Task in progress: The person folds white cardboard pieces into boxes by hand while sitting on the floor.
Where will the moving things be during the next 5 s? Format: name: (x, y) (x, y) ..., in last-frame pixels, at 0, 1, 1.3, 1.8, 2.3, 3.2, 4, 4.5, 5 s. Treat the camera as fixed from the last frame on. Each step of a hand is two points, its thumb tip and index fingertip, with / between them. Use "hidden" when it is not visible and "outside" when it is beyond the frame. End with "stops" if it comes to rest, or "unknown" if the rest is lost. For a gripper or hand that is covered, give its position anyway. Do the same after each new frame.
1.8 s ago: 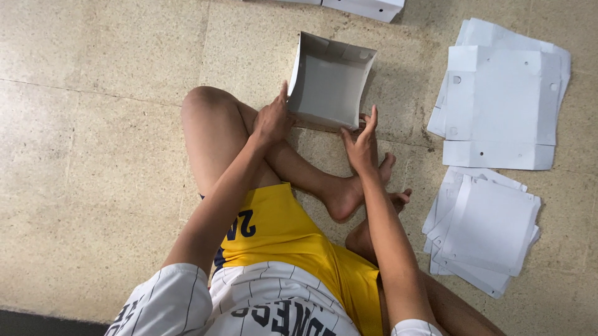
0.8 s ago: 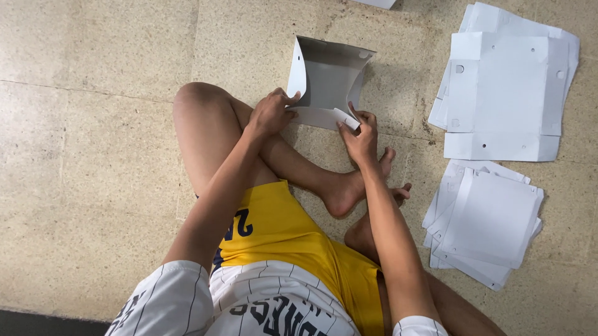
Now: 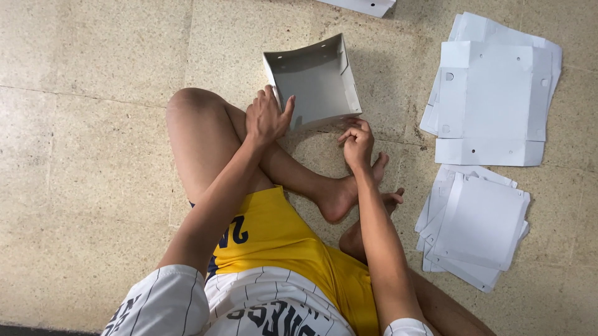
open white cardboard box with grey interior: (313, 83) (323, 84) (329, 65) (328, 75) (322, 77) (323, 74) (326, 83) (325, 81) (324, 52)
left hand: (291, 101)/(273, 94) (290, 117)/(294, 94) (286, 94)/(268, 88) (303, 112)/(286, 85) (289, 114)/(284, 89) (297, 107)/(282, 84) (292, 111)/(296, 98) (292, 115)/(295, 96) (294, 96)/(268, 69)
right hand: (353, 134)/(340, 136) (339, 125)/(346, 105) (350, 128)/(367, 109) (341, 130)/(363, 105) (337, 124)/(350, 108) (343, 123)/(375, 100) (342, 123)/(347, 109) (343, 121)/(354, 109) (349, 130)/(345, 124)

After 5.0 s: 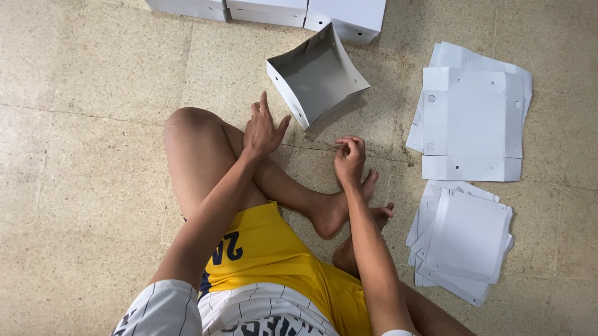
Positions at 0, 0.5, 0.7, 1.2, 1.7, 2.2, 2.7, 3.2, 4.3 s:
open white cardboard box with grey interior: (318, 77) (318, 77) (313, 79) (317, 99) (305, 100) (244, 72) (203, 50) (200, 47) (196, 60)
left hand: (289, 117)/(265, 91) (298, 127)/(306, 106) (299, 132)/(296, 121) (283, 136)/(279, 101) (301, 145)/(306, 134) (283, 119)/(270, 105) (237, 94)/(221, 85) (234, 94)/(221, 84) (419, 192)/(441, 182)
right hand: (341, 149)/(337, 143) (338, 151)/(349, 131) (336, 151)/(349, 130) (322, 148)/(345, 128) (316, 156)/(330, 128) (318, 154)/(328, 131) (322, 153)/(328, 138) (325, 153)/(329, 138) (394, 183)/(399, 176)

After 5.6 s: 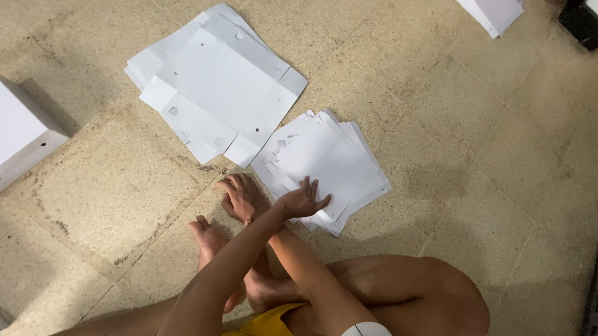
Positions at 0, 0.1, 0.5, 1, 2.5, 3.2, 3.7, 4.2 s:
square white and grey cardboard lid sheet: (326, 167) (325, 167) (327, 169) (341, 138) (103, 226) (106, 226) (98, 233) (99, 237)
left hand: (309, 204)/(329, 197) (309, 205)/(330, 198) (315, 202)/(335, 195) (287, 163)/(291, 144) (86, 241)/(51, 226) (89, 240)/(52, 226) (92, 244)/(72, 225) (133, 242)/(118, 215)
right hand: (232, 194)/(224, 182) (231, 194)/(223, 182) (226, 195)/(217, 183) (229, 195)/(219, 181) (146, 188)/(123, 183) (132, 204)/(114, 200) (139, 218)/(110, 210) (140, 215)/(136, 209)

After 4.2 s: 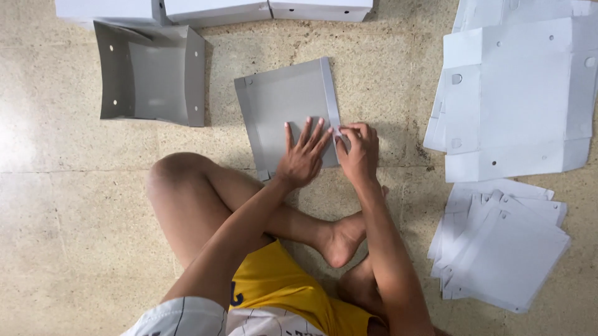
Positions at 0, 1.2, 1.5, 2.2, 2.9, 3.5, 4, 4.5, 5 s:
square white and grey cardboard lid sheet: (292, 118) (286, 123) (282, 123) (283, 117) (285, 115) (284, 125) (327, 120) (325, 155) (318, 145)
left hand: (320, 156)/(332, 128) (328, 162)/(342, 142) (324, 164)/(338, 142) (321, 159)/(334, 138) (322, 158)/(332, 137) (326, 175)/(335, 149) (272, 166)/(271, 143) (305, 186)/(305, 161) (292, 167)/(285, 147)
right hand: (337, 138)/(341, 132) (347, 158)/(348, 157) (345, 160)/(346, 160) (336, 125)/(338, 124) (317, 59)/(313, 62) (328, 171)/(334, 147) (330, 180)/(340, 167) (359, 174)/(363, 150) (355, 173)/(368, 152)

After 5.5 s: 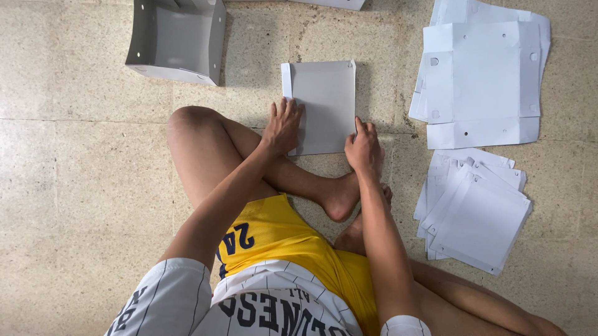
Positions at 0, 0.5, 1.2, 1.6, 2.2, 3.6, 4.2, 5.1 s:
left hand: (296, 133)/(301, 107) (296, 105)/(303, 98) (303, 104)/(308, 77) (316, 100)/(306, 71) (331, 115)/(323, 81) (348, 118)/(321, 81) stops
right hand: (354, 135)/(356, 118) (364, 131)/(365, 117) (345, 131)/(351, 125) (349, 116)/(353, 84) (349, 122)/(349, 72) (349, 141)/(348, 143) (346, 131)/(346, 133) (351, 71)/(350, 72)

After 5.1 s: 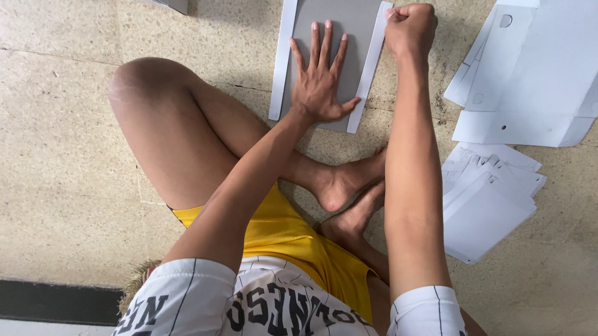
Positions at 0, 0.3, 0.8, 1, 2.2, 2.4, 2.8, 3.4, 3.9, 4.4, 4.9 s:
square white and grey cardboard lid sheet: (330, 60) (329, 56) (328, 69) (337, 67) (352, 48) (352, 45) (355, 43) (352, 42) (350, 46) (343, 45) (343, 48)
left hand: (367, 97)/(346, 34) (363, 94)/(344, 31) (310, 101)/(330, 80) (285, 109)/(291, 86) (282, 83)/(282, 82) (282, 81)/(283, 81) (281, 86)/(279, 76) (274, 78)/(275, 76) (279, 77)/(277, 75) (274, 71)/(276, 71) (269, 80)/(275, 78)
right hand: (390, 14)/(387, 16) (386, 26)/(386, 20) (350, 124)/(368, 104) (364, 120)/(379, 99) (367, 120)/(374, 111) (375, 113)/(379, 108) (378, 114)/(379, 113) (376, 117)/(376, 112) (377, 118)/(378, 114) (377, 115)/(379, 113) (365, 123)/(369, 112)

